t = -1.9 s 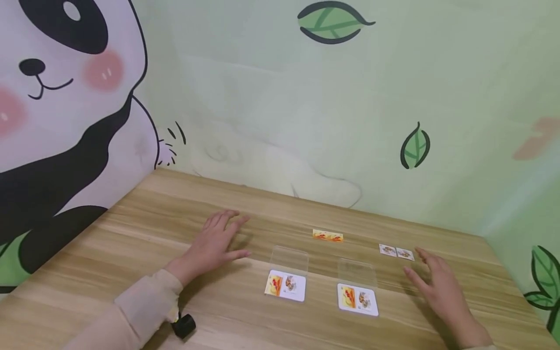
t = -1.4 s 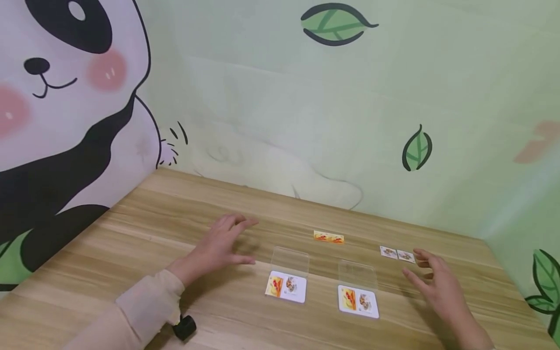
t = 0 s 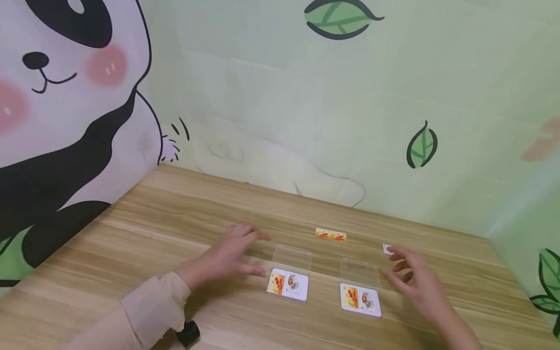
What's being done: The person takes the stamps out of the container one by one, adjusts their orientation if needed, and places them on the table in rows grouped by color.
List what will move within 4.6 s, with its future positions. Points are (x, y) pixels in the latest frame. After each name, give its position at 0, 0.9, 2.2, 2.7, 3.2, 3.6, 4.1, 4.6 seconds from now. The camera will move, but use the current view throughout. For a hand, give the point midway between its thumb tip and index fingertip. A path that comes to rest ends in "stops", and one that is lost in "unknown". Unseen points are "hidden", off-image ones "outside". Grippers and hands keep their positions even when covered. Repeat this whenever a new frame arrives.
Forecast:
left hand: (266, 250) (270, 262) (274, 274) stops
right hand: (373, 252) (351, 260) (320, 267) (307, 271) (298, 273) (292, 272) (287, 272) (281, 272)

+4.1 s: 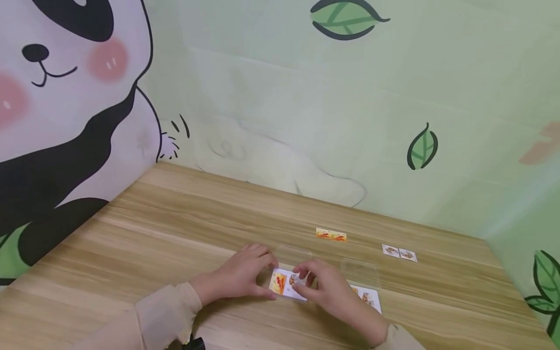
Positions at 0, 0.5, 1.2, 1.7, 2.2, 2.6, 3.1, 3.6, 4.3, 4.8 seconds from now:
right hand: (288, 272) (282, 271) (277, 275) (277, 275) (277, 274) (278, 272) (279, 269) (280, 268) (280, 268) (285, 263)

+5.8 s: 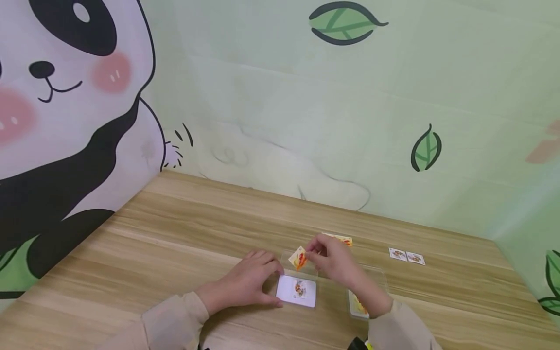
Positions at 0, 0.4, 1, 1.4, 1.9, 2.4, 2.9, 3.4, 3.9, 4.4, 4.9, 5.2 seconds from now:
yellow and red stamp: (298, 259) (303, 247) (306, 238) (307, 233) stops
right hand: (301, 248) (306, 239) (309, 232) (310, 230) (311, 228) (313, 230) (313, 231) (314, 233) (313, 235) (314, 235) (315, 232) (315, 229)

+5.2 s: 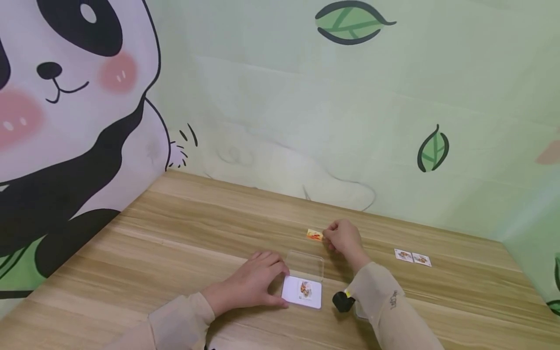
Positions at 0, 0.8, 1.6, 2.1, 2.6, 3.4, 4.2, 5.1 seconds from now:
right hand: (320, 229) (325, 218) (321, 221) (321, 229) (318, 241) (309, 259) (302, 273) (299, 281)

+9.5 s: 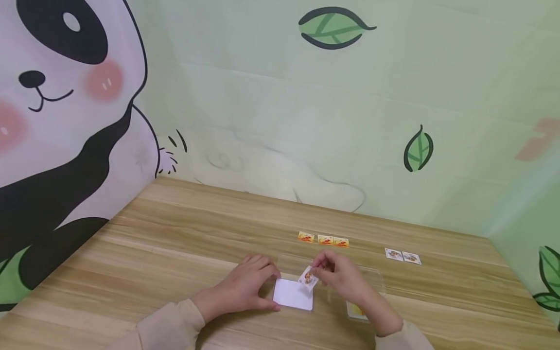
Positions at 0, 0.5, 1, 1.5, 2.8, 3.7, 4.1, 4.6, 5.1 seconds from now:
white illustrated stamp: (309, 278) (318, 267) (331, 254) (346, 247) (377, 239) (394, 245) (404, 245) (415, 250) (425, 254)
right hand: (306, 261) (317, 252) (329, 242) (343, 235) (373, 230) (388, 236) (398, 238) (406, 242) (417, 248)

